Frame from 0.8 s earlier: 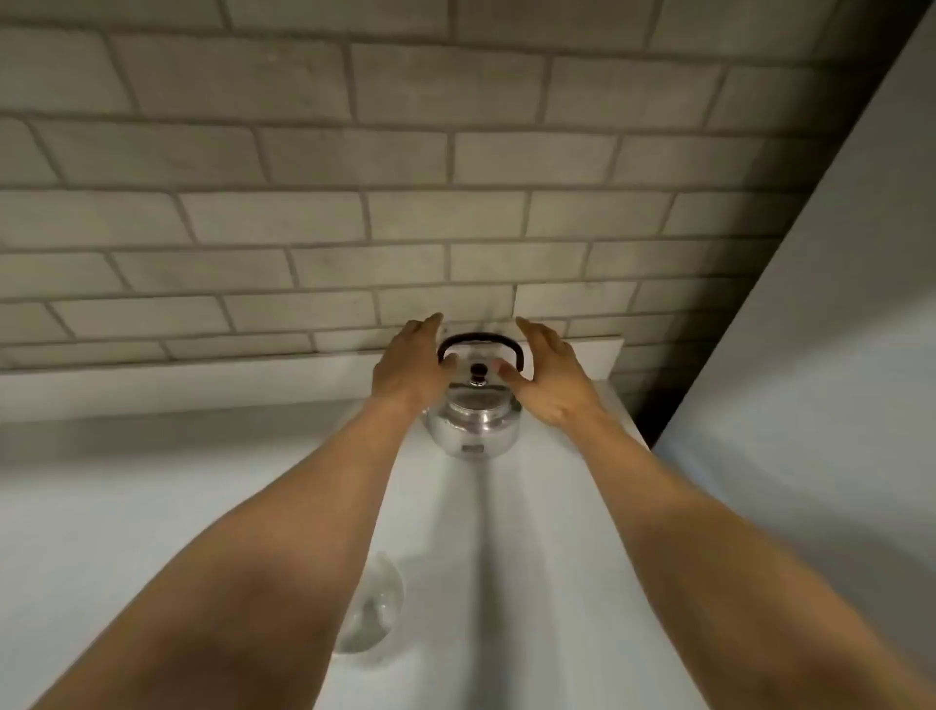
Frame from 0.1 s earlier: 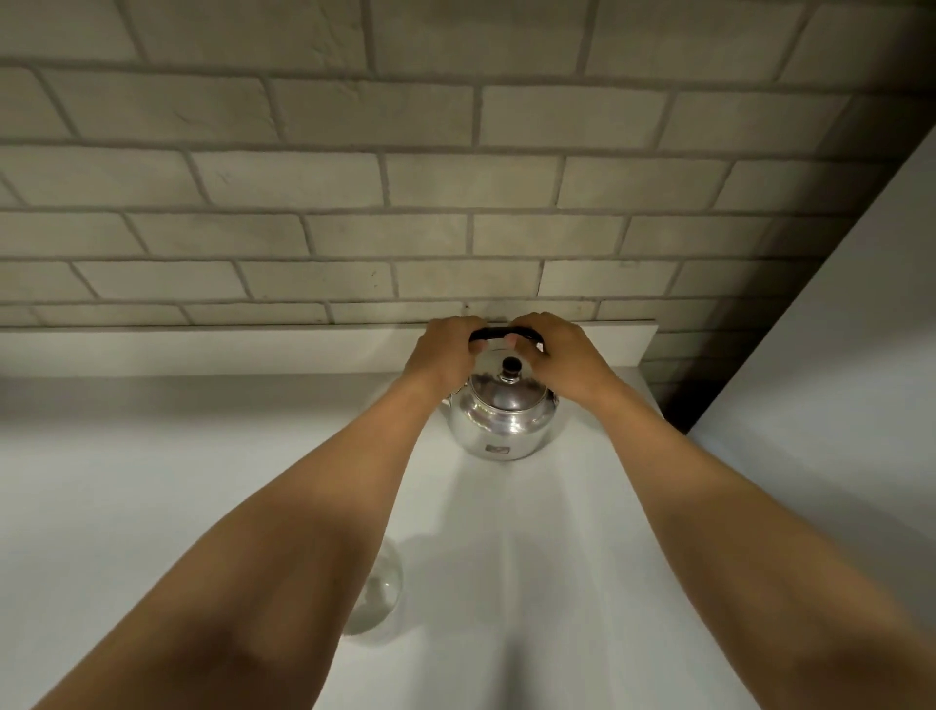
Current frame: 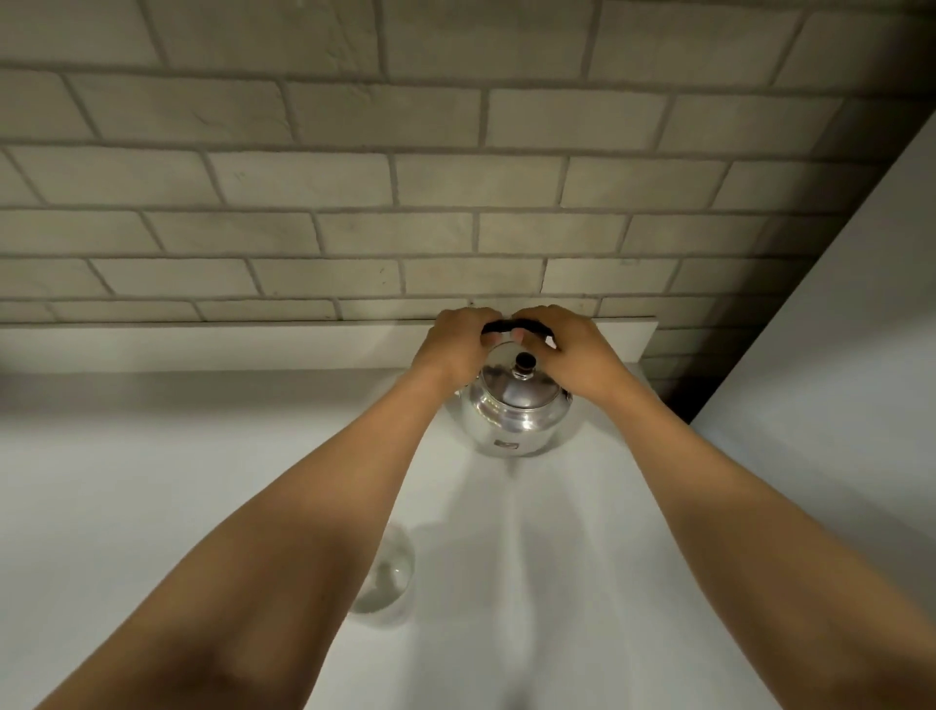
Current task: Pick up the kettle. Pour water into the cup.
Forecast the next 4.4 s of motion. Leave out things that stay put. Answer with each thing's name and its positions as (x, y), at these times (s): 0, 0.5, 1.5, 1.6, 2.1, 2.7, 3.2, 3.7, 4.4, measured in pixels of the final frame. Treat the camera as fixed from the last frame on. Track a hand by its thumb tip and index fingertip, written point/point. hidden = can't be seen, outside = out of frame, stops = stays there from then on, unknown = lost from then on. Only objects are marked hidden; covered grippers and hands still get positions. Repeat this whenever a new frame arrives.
silver metal kettle with black handle: (516, 403) (542, 479) (562, 602) (557, 608) (534, 625) (536, 608) (538, 602) (533, 605) (520, 593)
left hand: (496, 330)/(503, 329) (502, 484)/(483, 406) (567, 642)/(519, 541) (562, 645)/(512, 546) (543, 656)/(476, 560) (550, 646)/(476, 551) (551, 636)/(472, 542) (551, 636)/(465, 540) (546, 632)/(457, 535)
right hand: (520, 331)/(510, 323) (558, 358)/(554, 331) (496, 494)/(491, 456) (487, 500)/(483, 462) (415, 523)/(414, 485) (386, 518)/(387, 483) (372, 513)/(382, 473) (360, 513)/(369, 473) (356, 499)/(362, 460)

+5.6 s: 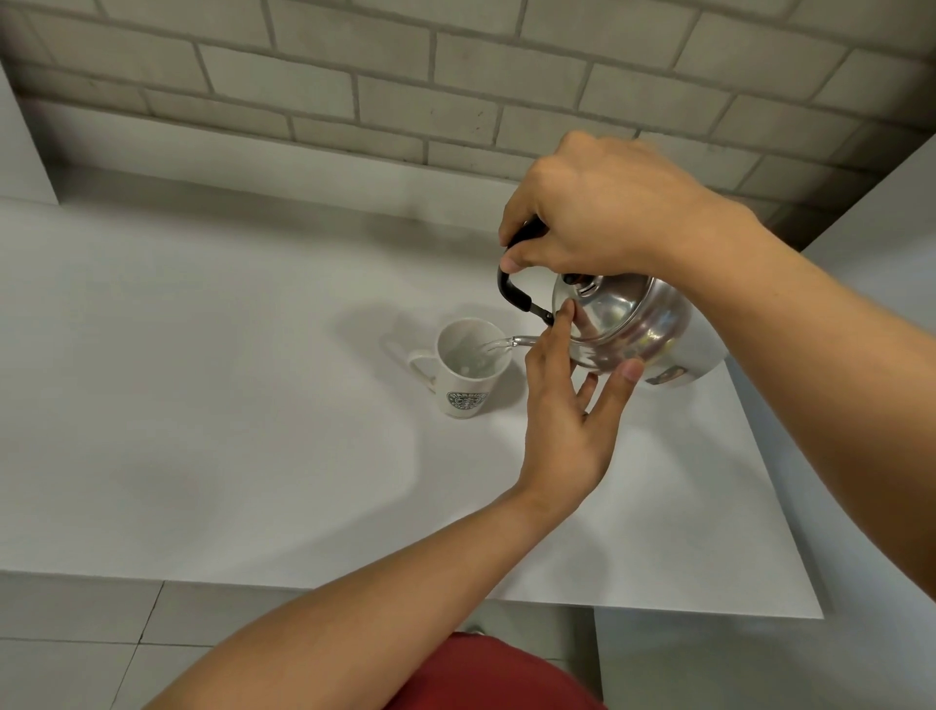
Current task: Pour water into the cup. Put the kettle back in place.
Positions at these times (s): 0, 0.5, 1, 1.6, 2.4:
silver metal kettle with black handle: (633, 315) (631, 335) (641, 374) (646, 330) (567, 248)
left hand: (638, 359)/(572, 295) (622, 377)/(574, 309) (625, 420)/(610, 346) (626, 243)/(629, 230) (548, 190)/(556, 184)
right hand: (500, 252)/(500, 235) (535, 252)/(536, 234) (642, 282)/(642, 258) (674, 248)/(677, 224) (617, 202)/(610, 192)

